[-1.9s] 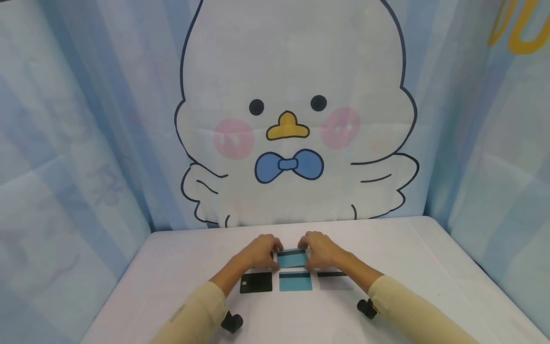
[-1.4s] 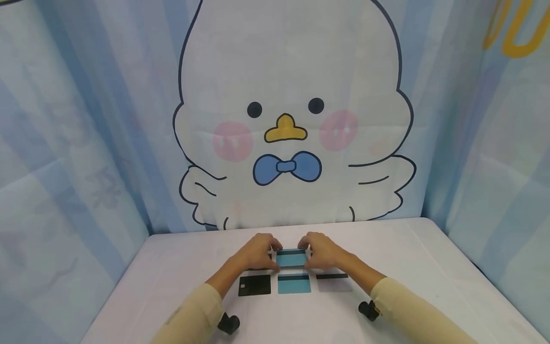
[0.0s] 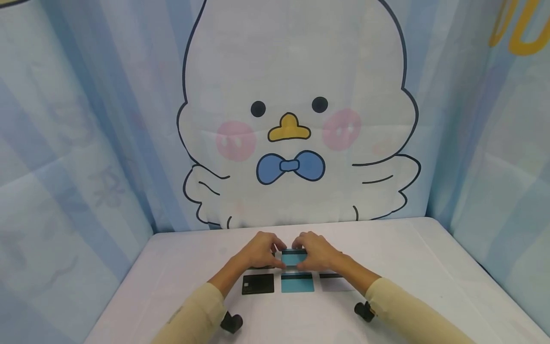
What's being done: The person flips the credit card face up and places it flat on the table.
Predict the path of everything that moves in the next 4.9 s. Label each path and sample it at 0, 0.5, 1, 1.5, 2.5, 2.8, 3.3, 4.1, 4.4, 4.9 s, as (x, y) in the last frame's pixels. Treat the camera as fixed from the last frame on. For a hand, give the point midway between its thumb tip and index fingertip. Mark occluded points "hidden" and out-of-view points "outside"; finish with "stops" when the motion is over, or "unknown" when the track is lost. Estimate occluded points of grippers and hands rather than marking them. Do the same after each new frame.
right hand: (296, 257) (292, 257) (292, 257) (293, 255) (293, 246) (294, 245) (294, 244) (296, 246) (298, 248) (299, 254)

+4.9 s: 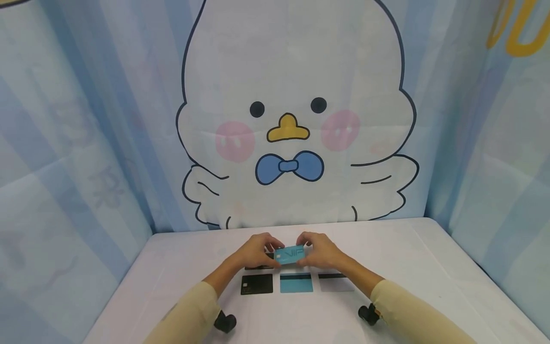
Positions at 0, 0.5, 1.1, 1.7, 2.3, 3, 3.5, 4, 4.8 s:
left hand: (285, 255) (287, 258) (288, 260) (288, 260) (288, 260) (288, 260) (287, 259) (287, 264) (288, 282)
right hand: (298, 254) (300, 258) (300, 260) (300, 260) (300, 259) (301, 259) (301, 258) (302, 262) (309, 280)

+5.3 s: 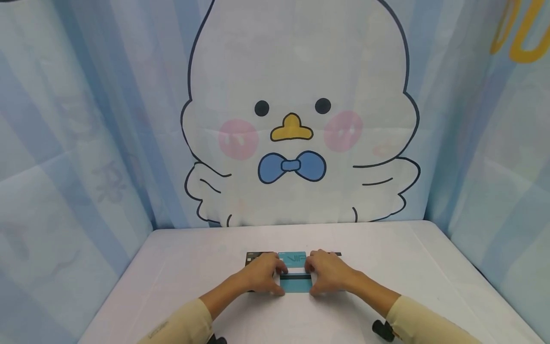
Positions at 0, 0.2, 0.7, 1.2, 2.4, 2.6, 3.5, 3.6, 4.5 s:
teal VIP card: (296, 284) (295, 284) (296, 283) (296, 281) (297, 277) (298, 276) (300, 275) (298, 273) (294, 266)
right hand: (309, 281) (309, 281) (308, 280) (309, 279) (297, 276) (298, 276) (299, 268) (298, 267) (298, 260)

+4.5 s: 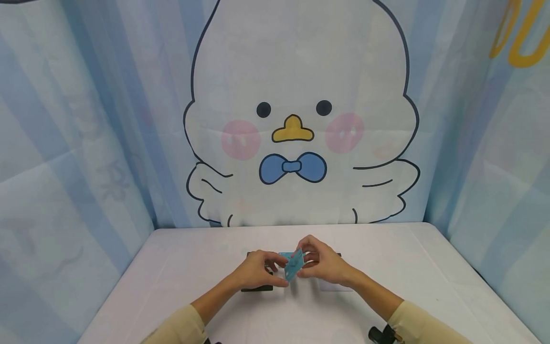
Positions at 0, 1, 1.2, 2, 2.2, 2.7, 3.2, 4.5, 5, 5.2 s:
teal VIP card: (294, 266) (295, 272) (294, 272) (293, 279) stops
left hand: (290, 272) (287, 273) (287, 275) (286, 278) (285, 279) (285, 279) (287, 277) (312, 257) (317, 255) (318, 256)
right hand: (298, 260) (302, 268) (301, 270) (302, 279) (302, 279) (303, 280) (305, 277) (334, 257) stops

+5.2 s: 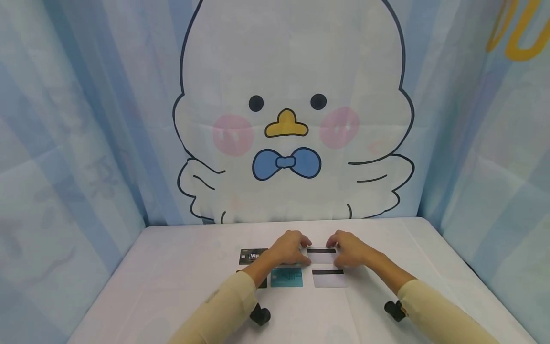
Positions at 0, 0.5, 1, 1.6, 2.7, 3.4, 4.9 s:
white card with magnetic stripe: (321, 256) (321, 255) (320, 256) (321, 255) (321, 252) (322, 250) (319, 243)
right hand: (331, 254) (331, 254) (329, 254) (330, 252) (321, 250) (318, 250) (321, 235)

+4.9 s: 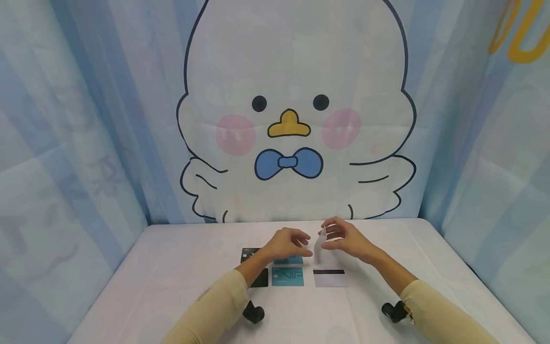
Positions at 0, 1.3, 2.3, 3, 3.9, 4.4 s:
white card with magnetic stripe: (321, 243) (321, 250) (321, 255) stops
left hand: (313, 245) (314, 252) (314, 254) (313, 253) (320, 272) (320, 276)
right hand: (323, 235) (329, 249) (329, 255) (331, 254) (340, 273) (341, 277)

